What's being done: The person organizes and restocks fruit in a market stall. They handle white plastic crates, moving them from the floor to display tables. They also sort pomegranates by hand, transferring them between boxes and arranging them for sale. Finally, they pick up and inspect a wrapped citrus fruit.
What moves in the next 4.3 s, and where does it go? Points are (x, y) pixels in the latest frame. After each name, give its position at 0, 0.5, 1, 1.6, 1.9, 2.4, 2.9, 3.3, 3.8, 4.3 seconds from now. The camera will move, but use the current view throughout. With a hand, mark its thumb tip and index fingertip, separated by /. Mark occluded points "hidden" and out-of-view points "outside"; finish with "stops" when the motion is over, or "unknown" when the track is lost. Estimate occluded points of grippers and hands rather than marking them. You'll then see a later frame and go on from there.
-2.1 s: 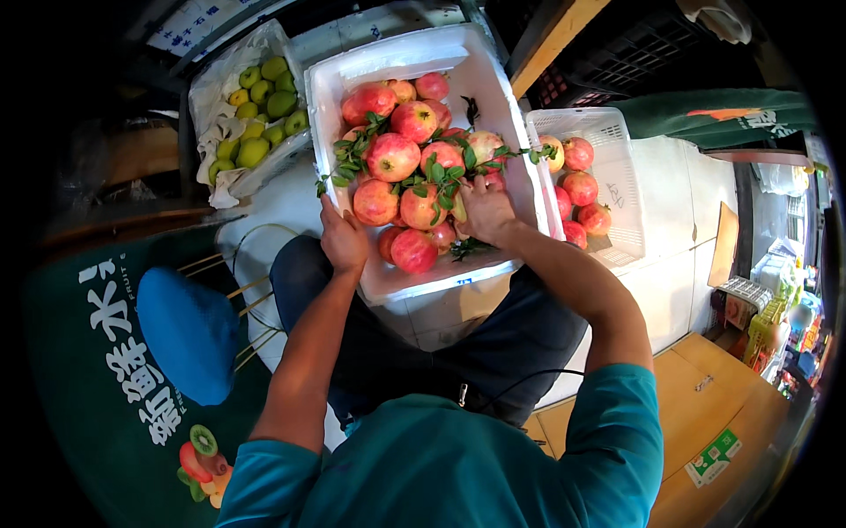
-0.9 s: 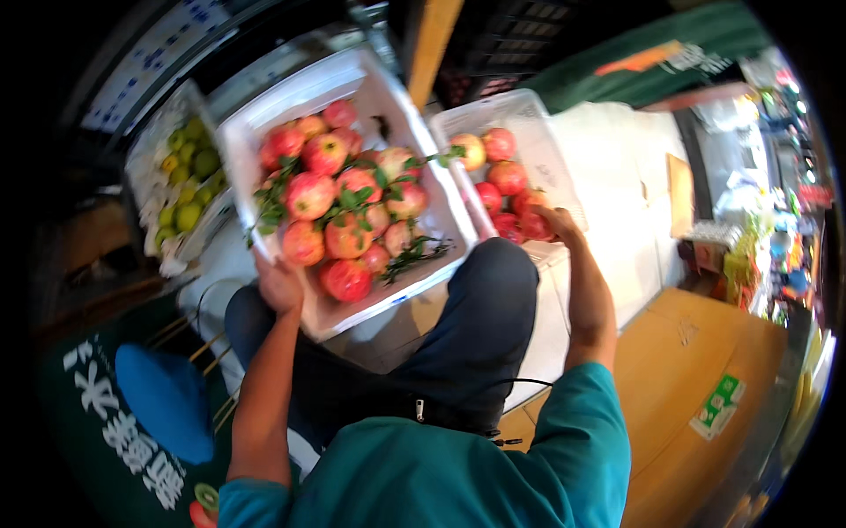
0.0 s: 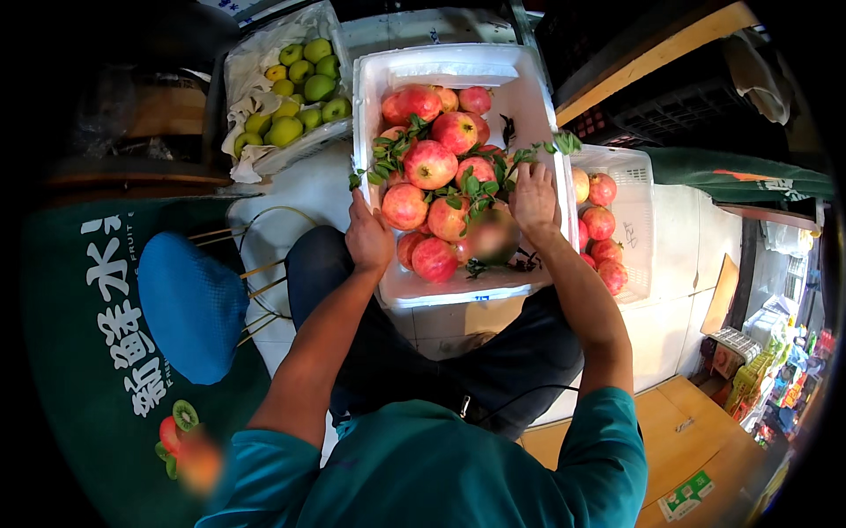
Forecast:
yellow-pink pomegranate: (449, 218) (447, 219) (488, 208) (619, 206) stops
pale pink pomegranate: (476, 176) (476, 176) (476, 176) (476, 176) (476, 176) (472, 185) (511, 173) (519, 162) (486, 205) (491, 220)
right hand: (520, 186)/(526, 175) (455, 241)/(435, 222) (491, 227)/(507, 178) (637, 202)/(621, 197) (618, 168)/(618, 163) (479, 201)/(468, 157) (557, 152)/(499, 152) (556, 149)/(502, 148) (478, 217)/(495, 182) (433, 270)/(439, 239)

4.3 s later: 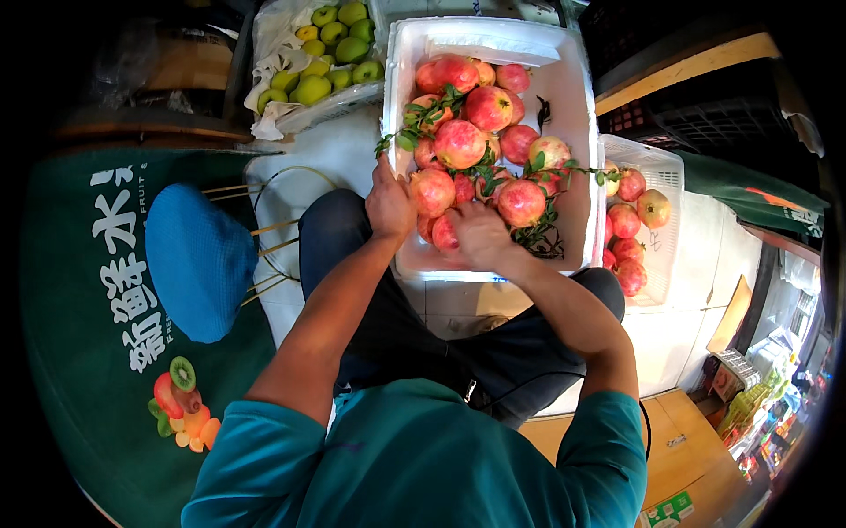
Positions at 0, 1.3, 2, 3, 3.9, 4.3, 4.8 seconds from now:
red and cream pomegranate: (451, 231) (509, 173) (489, 235) stops
large pink-red pomegranate: (460, 144) (460, 144) (459, 143) (541, 238) (552, 238) stops
red pomegranate with yellow crown: (489, 110) (489, 110) (489, 110) (489, 110) (485, 101) (483, 153) (476, 167)
right hand: (452, 246)/(461, 214) (540, 149)/(502, 145) (456, 205)/(465, 170) (537, 257)/(543, 211) (470, 113)/(505, 86) (480, 165)/(485, 129) (422, 120)/(439, 82)

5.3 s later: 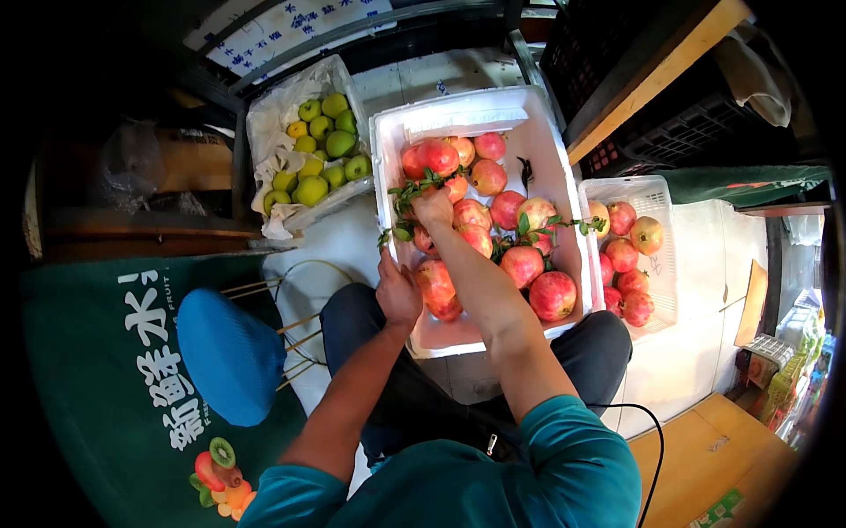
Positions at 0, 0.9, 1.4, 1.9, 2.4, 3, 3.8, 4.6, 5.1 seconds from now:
broken white foam strip: (465, 119) (465, 119) (465, 119) (465, 119) (465, 119) (465, 119) (469, 167) (455, 197) (477, 185)
orange-red pomegranate: (430, 198) (485, 256) (634, 224) (614, 242) stops
deep red pomegranate: (439, 157) (439, 157) (439, 157) (439, 157) (430, 157) (416, 206) (410, 223) stops
right hand: (413, 199)/(441, 194) (479, 296)/(490, 218) (622, 213)/(648, 213) (569, 198)/(577, 183) (427, 175)/(445, 140) (426, 215)/(427, 183) (465, 184)/(463, 162) (469, 174)/(455, 171) (496, 181)/(491, 182)

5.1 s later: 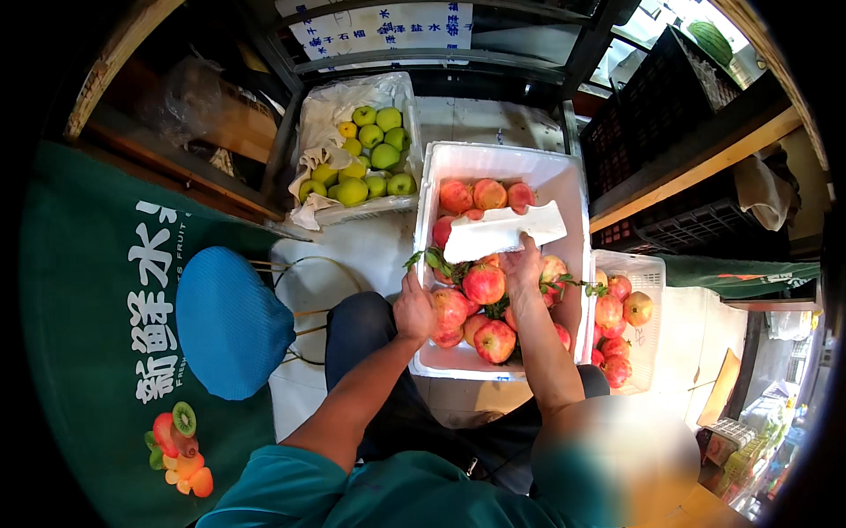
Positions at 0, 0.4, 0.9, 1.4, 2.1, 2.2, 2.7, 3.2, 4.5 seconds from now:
white foam box of pomegranates: (502, 261) (502, 260) (494, 265) (496, 266) (500, 267) (500, 265) (492, 289) (574, 379) hidden
broken white foam strip: (504, 231) (500, 231) (389, 155) (378, 140) (378, 140) (378, 140) (378, 140) hidden hidden
left hand: (427, 289)/(412, 265) (428, 290)/(411, 266) (425, 289)/(410, 265) (423, 287)/(409, 264) (420, 283)/(401, 261) (423, 274)/(405, 266) (397, 295)/(386, 287) (375, 406)/(345, 395) unknown
right hand: (524, 232)/(517, 232) (522, 238)/(516, 232) (404, 187)/(406, 184) (583, 291)/(595, 269) (571, 282)/(587, 271) (573, 281)/(586, 273) (569, 312)/(570, 311) (616, 485)/(617, 480) unknown

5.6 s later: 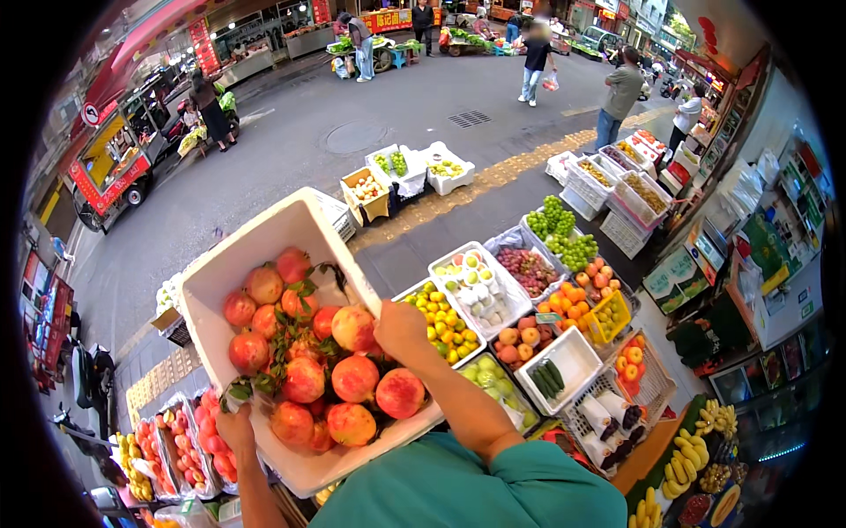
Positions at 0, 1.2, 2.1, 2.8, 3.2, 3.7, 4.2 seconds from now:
white foam box of pomegranates: (311, 343) (283, 126) (288, 128) (312, 113) (380, 88) (451, 65) (494, 61)
left hand: (248, 403)/(241, 397) (247, 155)/(243, 156) (248, 152)/(247, 153) (273, 136)/(272, 136) (340, 105)/(337, 105) (415, 76)/(412, 77) (461, 70)/(456, 70)
right hand: (377, 320)/(388, 316) (329, 143)/(339, 145) (325, 140)/(333, 142) (347, 134)/(356, 137) (412, 112)/(418, 116) (476, 88)/(481, 91) (516, 80)/(521, 82)

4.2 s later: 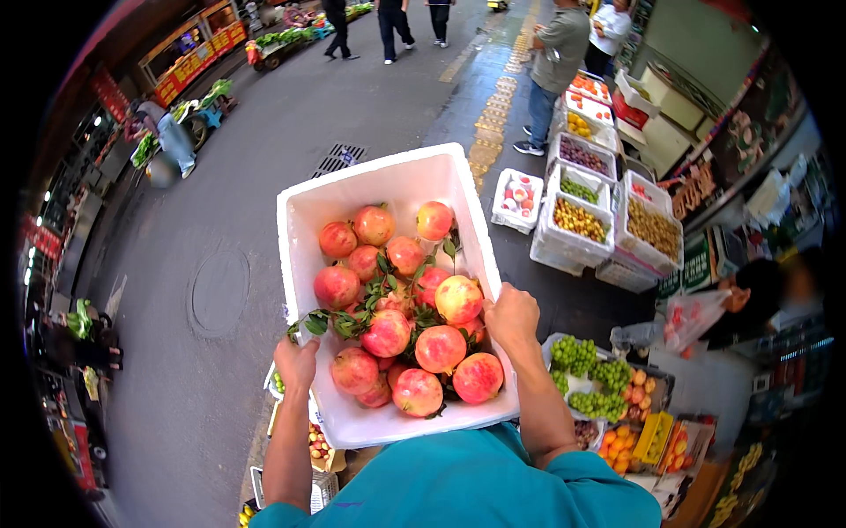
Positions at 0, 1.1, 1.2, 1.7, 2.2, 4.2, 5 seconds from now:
white foam box of pomegranates: (397, 301) (414, 223) (406, 229) (375, 240) (382, 240) stops
left hand: (313, 342)/(301, 339) (397, 241)/(400, 255) (392, 251)/(392, 262) (369, 272)/(365, 281) (409, 277)/(399, 282) (496, 458)/(491, 452) outside
right hand: (487, 299)/(502, 298) (444, 196)/(447, 191) (435, 202)/(438, 197) (399, 213)/(402, 208) (471, 196)/(472, 191) outside outside

